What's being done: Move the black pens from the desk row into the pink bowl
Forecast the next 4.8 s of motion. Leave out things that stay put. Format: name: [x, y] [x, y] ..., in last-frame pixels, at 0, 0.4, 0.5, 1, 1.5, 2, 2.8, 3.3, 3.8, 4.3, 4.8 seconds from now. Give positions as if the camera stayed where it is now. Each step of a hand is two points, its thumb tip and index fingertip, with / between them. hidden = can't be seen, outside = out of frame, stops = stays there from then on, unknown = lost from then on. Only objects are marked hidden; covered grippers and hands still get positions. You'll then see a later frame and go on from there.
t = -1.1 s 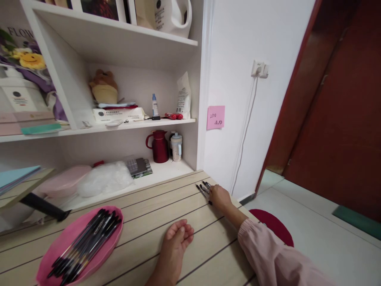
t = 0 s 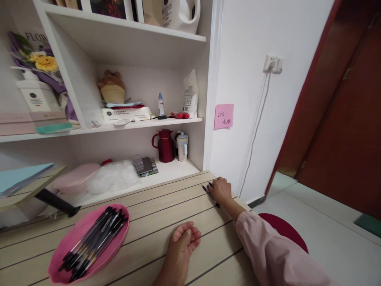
black pen with clear barrel: hidden hidden hidden hidden hidden hidden hidden hidden hidden [101, 222] [172, 256]
black and clear pen cap: hidden hidden hidden hidden hidden hidden hidden hidden hidden [110, 209] [178, 227]
left hand: [191, 230]/[191, 225] [192, 229]/[192, 225] [191, 230]/[192, 225] [192, 229]/[192, 225] [191, 229]/[192, 225] [191, 229]/[192, 226] [192, 230]/[192, 225] [189, 231]/[188, 227] [100, 237]/[101, 236] [111, 231]/[110, 238] [180, 238]/[180, 231]
right hand: [210, 186]/[214, 187] [211, 186]/[214, 186] [213, 184]/[216, 186] [223, 188]/[224, 190] [212, 198]/[218, 201] [216, 201]/[219, 201] [220, 202]/[223, 203] outside outside outside [174, 214]/[173, 225]

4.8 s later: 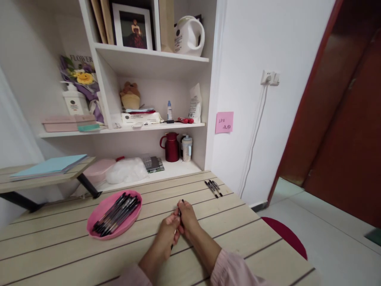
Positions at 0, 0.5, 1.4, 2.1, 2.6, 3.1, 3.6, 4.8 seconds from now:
black and clear pen cap: [181, 207] [194, 199] hidden hidden hidden [189, 206] hidden [200, 213]
left hand: [183, 213]/[183, 211] [186, 219]/[187, 214] [181, 214]/[182, 216] [181, 213]/[182, 218] stops
right hand: [179, 197]/[178, 205] [195, 192]/[194, 197] [180, 199]/[182, 206] [181, 198]/[184, 207] [178, 201]/[181, 208] [185, 197]/[183, 198] [184, 201]/[187, 206] [208, 198]/[206, 199]

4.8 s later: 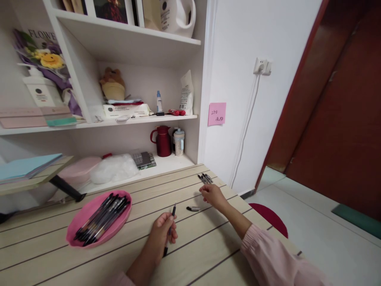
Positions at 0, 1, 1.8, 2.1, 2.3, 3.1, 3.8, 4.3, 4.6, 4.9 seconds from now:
black pen with clear barrel: [170, 230] [169, 228] [169, 228] [169, 227] [169, 228] [169, 228] [169, 227] [167, 217] [175, 204] [199, 184]
black and clear pen cap: [193, 209] [197, 180] [200, 181] [200, 181] [199, 181] [200, 181] [199, 180] [199, 181] [199, 181] hidden
left hand: [175, 215]/[174, 218] [175, 215]/[175, 219] [175, 216]/[175, 219] [175, 216]/[176, 219] [175, 215]/[176, 219] [175, 215]/[175, 219] [175, 215]/[175, 220] [167, 213]/[164, 211] [164, 210]/[165, 206] [166, 212]/[168, 207]
right hand: [201, 194]/[199, 195] [201, 183]/[200, 183] [205, 191]/[203, 191] [201, 191]/[202, 192] [203, 193]/[203, 192] [205, 187]/[205, 188] [206, 186]/[206, 188] [176, 228]/[181, 233] [187, 215]/[187, 219] [205, 191]/[206, 192]

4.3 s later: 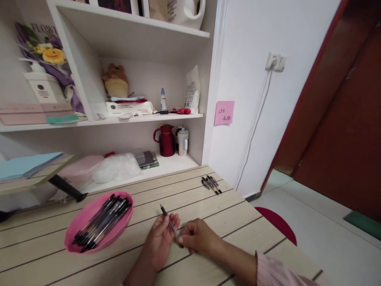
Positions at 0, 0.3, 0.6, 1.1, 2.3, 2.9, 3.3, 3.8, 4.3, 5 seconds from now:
black pen with clear barrel: [171, 226] [180, 210] [204, 187] stops
black pen with clear barrel: hidden hidden hidden hidden [132, 213] [178, 261] [179, 262] [181, 265] [177, 263] [177, 263]
black and clear pen cap: hidden hidden hidden hidden [141, 194] [181, 233] [183, 230] [197, 219] [191, 222] [191, 223]
left hand: [171, 219]/[168, 216] [167, 216]/[169, 210] [170, 218]/[171, 212] [172, 218]/[173, 213] [136, 222]/[135, 224] [187, 247]/[183, 251] [188, 244]/[186, 240] [189, 254]/[189, 245] [183, 247]/[183, 243] [182, 244]/[182, 248]
right hand: [180, 236]/[186, 241] [191, 221]/[191, 225] [211, 194]/[211, 195] [211, 194]/[212, 195] [179, 243]/[181, 257] [182, 218]/[178, 225] [181, 218]/[178, 226] [201, 205]/[198, 209] [180, 221]/[184, 227] [178, 223]/[182, 228]

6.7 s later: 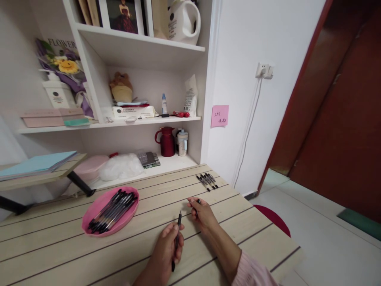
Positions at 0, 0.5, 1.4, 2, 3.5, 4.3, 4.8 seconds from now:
black and clear pen cap: [198, 201] [195, 197] [192, 192] [197, 181] stops
right hand: [190, 198]/[189, 201] [187, 208]/[186, 210] [199, 196]/[199, 197] [202, 185]/[200, 183] [210, 193]/[207, 194] [207, 189]/[206, 190] [205, 187]/[205, 188]

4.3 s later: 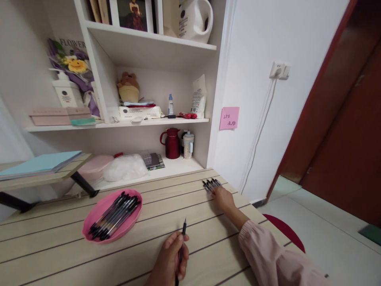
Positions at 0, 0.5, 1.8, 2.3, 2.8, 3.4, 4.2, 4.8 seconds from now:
black pen with clear barrel: [181, 249] [181, 249] [206, 192] [206, 190] [207, 190] [208, 193] stops
black pen with clear barrel: hidden hidden hidden hidden hidden hidden [122, 204] [195, 243]
left hand: [184, 234]/[188, 240] [184, 234]/[187, 239] [177, 231]/[179, 226] [179, 233]/[180, 228] [180, 234]/[180, 228] [120, 218]/[121, 214] [123, 211]/[123, 218] [200, 239]/[200, 248]
right hand: [214, 196]/[214, 197] [212, 194]/[212, 194] [213, 198]/[211, 199] [212, 198]/[211, 197] [211, 200]/[211, 199] [184, 253]/[184, 255] [181, 249]/[184, 257] [196, 218]/[192, 228]

